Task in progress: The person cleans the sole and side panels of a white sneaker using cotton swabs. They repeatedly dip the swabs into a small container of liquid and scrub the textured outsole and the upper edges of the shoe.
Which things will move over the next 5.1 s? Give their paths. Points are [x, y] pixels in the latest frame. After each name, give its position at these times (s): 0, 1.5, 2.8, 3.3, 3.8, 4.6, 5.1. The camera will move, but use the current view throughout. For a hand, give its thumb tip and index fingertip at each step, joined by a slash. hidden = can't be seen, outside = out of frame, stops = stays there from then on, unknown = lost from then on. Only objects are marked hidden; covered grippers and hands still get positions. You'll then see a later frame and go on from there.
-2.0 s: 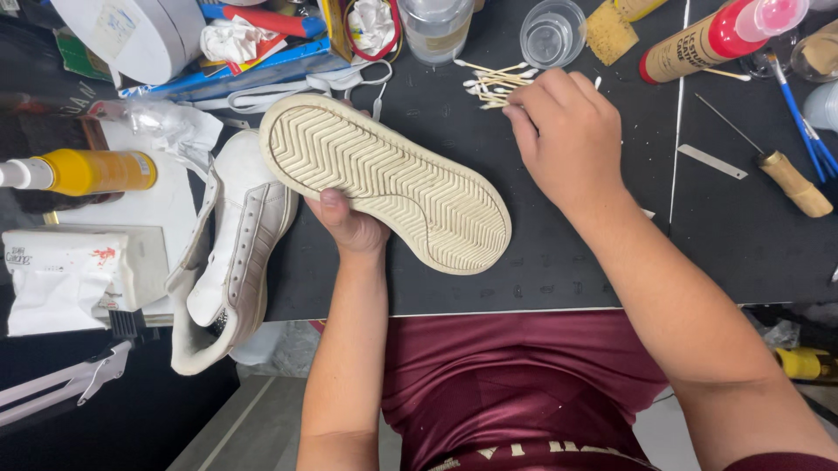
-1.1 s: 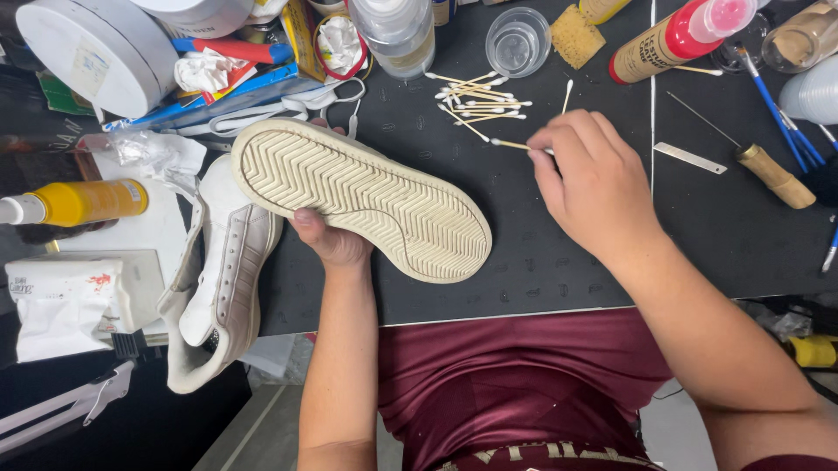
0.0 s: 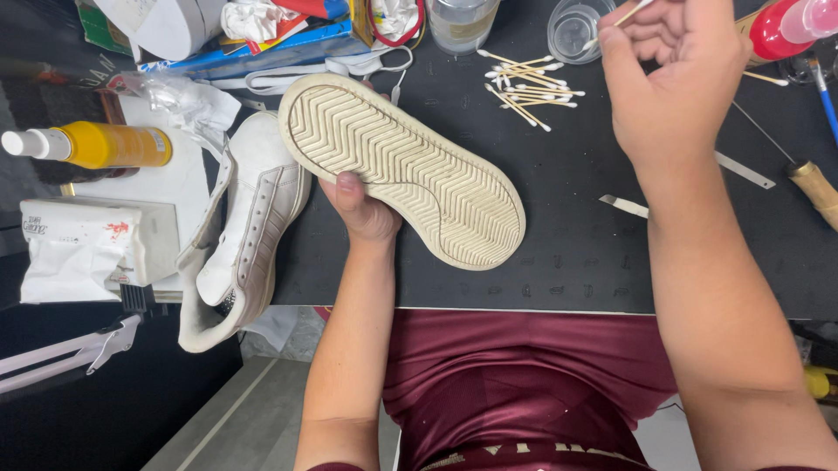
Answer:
wooden cotton swab: [618, 22] [530, 179] [609, 40] [583, 117] [532, 170] stops
left hand: [350, 176]/[339, 91] [357, 169]/[337, 114] [362, 165]/[331, 108] [360, 166]/[328, 111] [360, 166]/[329, 111] [367, 165]/[336, 113] [365, 165]/[336, 113]
right hand: [616, 33]/[631, 6] [519, 182]/[531, 172] [602, 46]/[604, 47] [578, 120]/[583, 111] [523, 171]/[525, 164] [510, 177]/[513, 169] [519, 174]/[519, 167]

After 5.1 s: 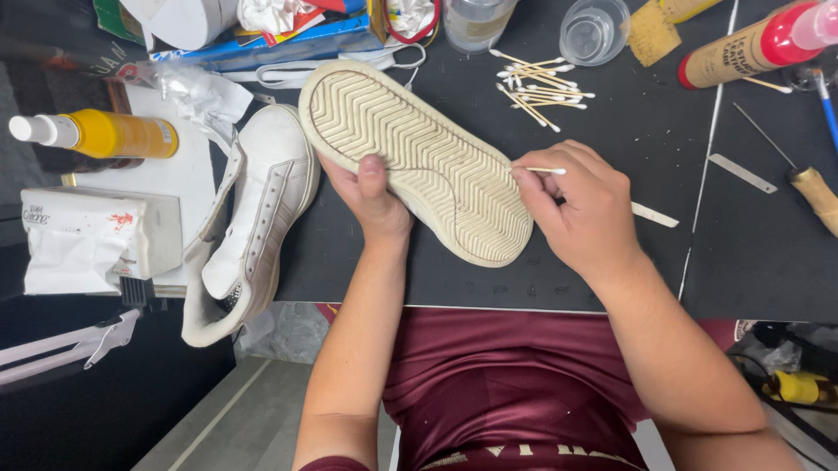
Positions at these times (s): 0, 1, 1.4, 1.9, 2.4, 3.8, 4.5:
white sneaker with cream sole: [418, 160] [393, 179] [452, 160] [458, 166] [457, 166] [463, 164] [460, 172]
wooden cotton swab: [537, 170] [565, 166] [606, 167] [602, 163] [601, 171] [619, 168] [592, 179]
left hand: [370, 164]/[339, 113] [336, 211]/[331, 138] [397, 176]/[373, 109] [409, 178]/[384, 113] [411, 181]/[394, 117] [408, 176]/[378, 114] [411, 182]/[375, 119]
right hand: [520, 175]/[522, 168] [548, 175]/[548, 169] [581, 167]/[582, 162] [580, 165]/[586, 160] [575, 173]/[583, 172] [594, 167]/[595, 164] [575, 181]/[580, 176]

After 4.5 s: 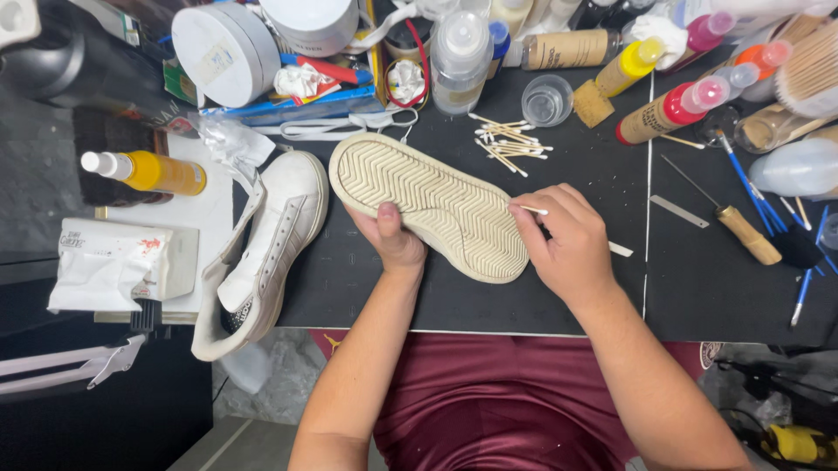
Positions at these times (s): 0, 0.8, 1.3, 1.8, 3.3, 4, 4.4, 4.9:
white sneaker with cream sole: [429, 205] [388, 229] [369, 246] [540, 164] [524, 255] [527, 250] [529, 256] [503, 261]
wooden cotton swab: [526, 208] [506, 229] [513, 213] outside [641, 48] [698, 150] [675, 171] [672, 177]
left hand: [387, 209]/[365, 164] [340, 221]/[320, 206] [312, 291]/[290, 207] [379, 235]/[363, 90] [467, 221]/[518, 166] [495, 212]/[557, 156] [499, 226]/[560, 165] [461, 206]/[537, 171]
right hand: [514, 210]/[516, 205] [489, 225]/[484, 228] [510, 202]/[493, 205] outside [637, 51]/[610, 65] [674, 150]/[650, 151] [641, 167]/[632, 166] [646, 180]/[627, 183]

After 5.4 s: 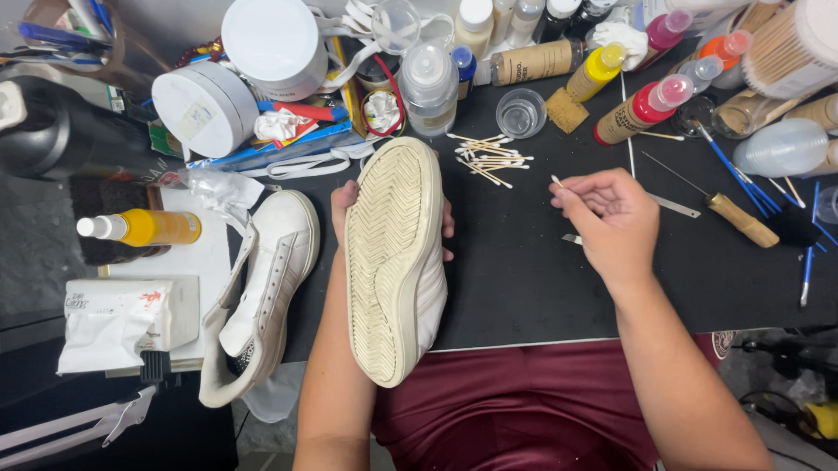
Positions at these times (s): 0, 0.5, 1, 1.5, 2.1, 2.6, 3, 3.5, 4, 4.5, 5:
white sneaker with cream sole: [395, 259] [416, 258] [406, 256] [413, 247] [415, 235] stops
round clear tub of cotton swabs: [792, 52] [792, 52] [818, 61] [812, 162] [516, 236] [518, 246] stops
clear round plastic lid: [822, 39] [822, 39] outside outside [521, 235] [521, 218] [513, 202] stops
left hand: [348, 183]/[436, 165] [384, 176]/[460, 178] [375, 175]/[410, 174] [409, 198]/[399, 143] [501, 296]/[525, 195] [517, 258]/[525, 170] [512, 233]/[515, 168] [510, 231]/[505, 159] [509, 232]/[506, 163] stops
right hand: [563, 192]/[574, 185] [605, 184]/[615, 175] [776, 89]/outside [747, 203]/outside [525, 281]/[576, 192] [541, 253]/[553, 205] [529, 268]/[532, 233] [524, 267]/[524, 240] [526, 267]/[527, 240] [533, 251]/[530, 239] [520, 270]/[518, 239]

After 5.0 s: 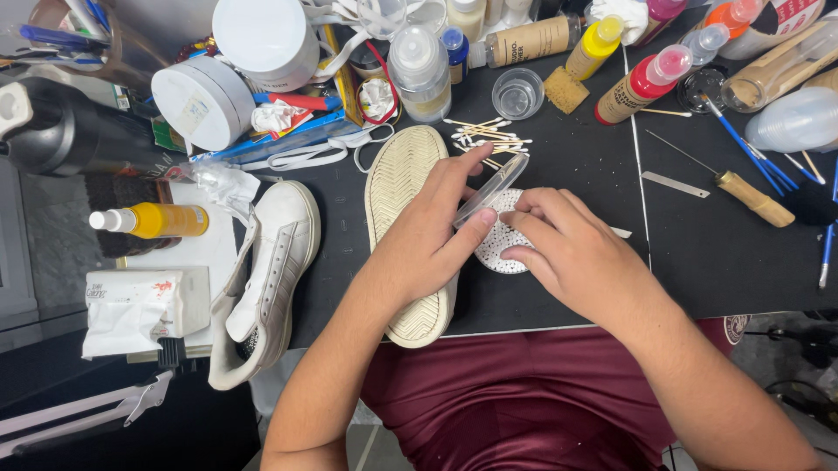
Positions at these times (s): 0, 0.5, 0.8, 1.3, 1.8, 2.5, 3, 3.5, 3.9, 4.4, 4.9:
clear round plastic lid: [492, 190] [490, 187] [488, 187] [488, 189] [489, 189] [489, 188] [487, 188] [490, 190] [493, 191] [510, 230] [514, 231]
bunch of wooden cotton swabs: hidden hidden hidden [552, 218] [588, 155] [593, 161] stops
small bunch of wooden cotton swabs: hidden hidden hidden hidden hidden hidden [526, 226] [628, 149] [618, 140] [626, 134] [626, 134]
left hand: [490, 217]/[486, 144] [489, 216]/[484, 144] [487, 214]/[482, 143] [486, 213]/[481, 143] [487, 213]/[482, 142] [487, 214]/[484, 145] [487, 214]/[482, 143] [492, 219]/[484, 151] [495, 222]/[487, 151] [507, 286]/[526, 203] [499, 293]/[548, 211]
right hand: [512, 255]/[509, 223] [537, 237]/[521, 223] [525, 248]/[512, 231] [586, 224]/[585, 211] [600, 158]/[607, 144] [524, 276]/[514, 199] [534, 229]/[529, 218] [624, 144]/[629, 149] [614, 143]/[630, 126] [560, 222]/[569, 211] [562, 211]/[571, 205]

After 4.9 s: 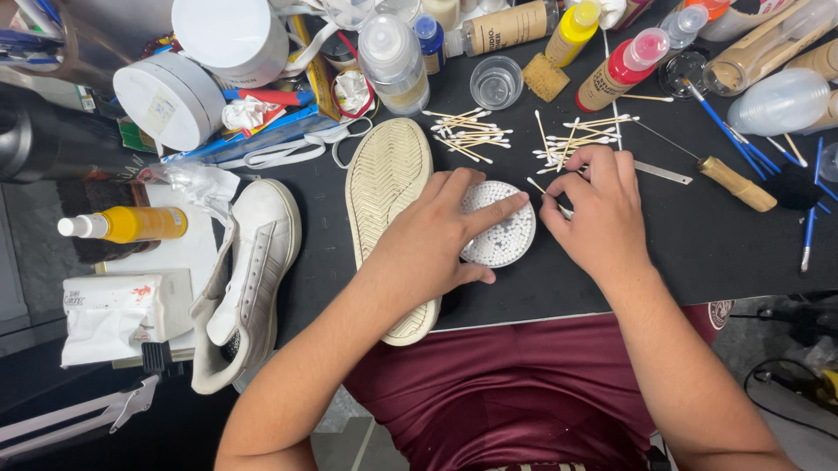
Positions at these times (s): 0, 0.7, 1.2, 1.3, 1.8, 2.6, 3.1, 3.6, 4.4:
white sneaker with cream sole: [386, 222] [386, 222] [402, 236] [398, 237] [395, 239] [362, 220] [365, 238] [371, 225] [401, 242]
round clear tub of cotton swabs: [495, 225] [500, 223] [803, 65] [822, 25] [778, 14] [760, 18] stops
clear round plastic lid: [495, 224] [501, 220] outside outside hidden hidden hidden hidden hidden
wooden cotton swab: hidden hidden hidden hidden hidden hidden [592, 161] [592, 155] [507, 86]
left hand: [484, 287]/[528, 201] [505, 283]/[505, 196] [386, 192]/[333, 147] [388, 198]/[332, 155] [377, 206]/[367, 167] [282, 206]/[314, 161] [389, 202]/[344, 108] [425, 156]/[378, 102] [447, 180]/[419, 133]
right hand: [546, 200]/[554, 193] [506, 274]/[511, 183] [727, 136]/outside [761, 85]/outside [741, 17]/[775, 16] [606, 196]/[618, 178] [590, 165]/[597, 161] [580, 152]/[587, 150] [514, 85]/[525, 86]

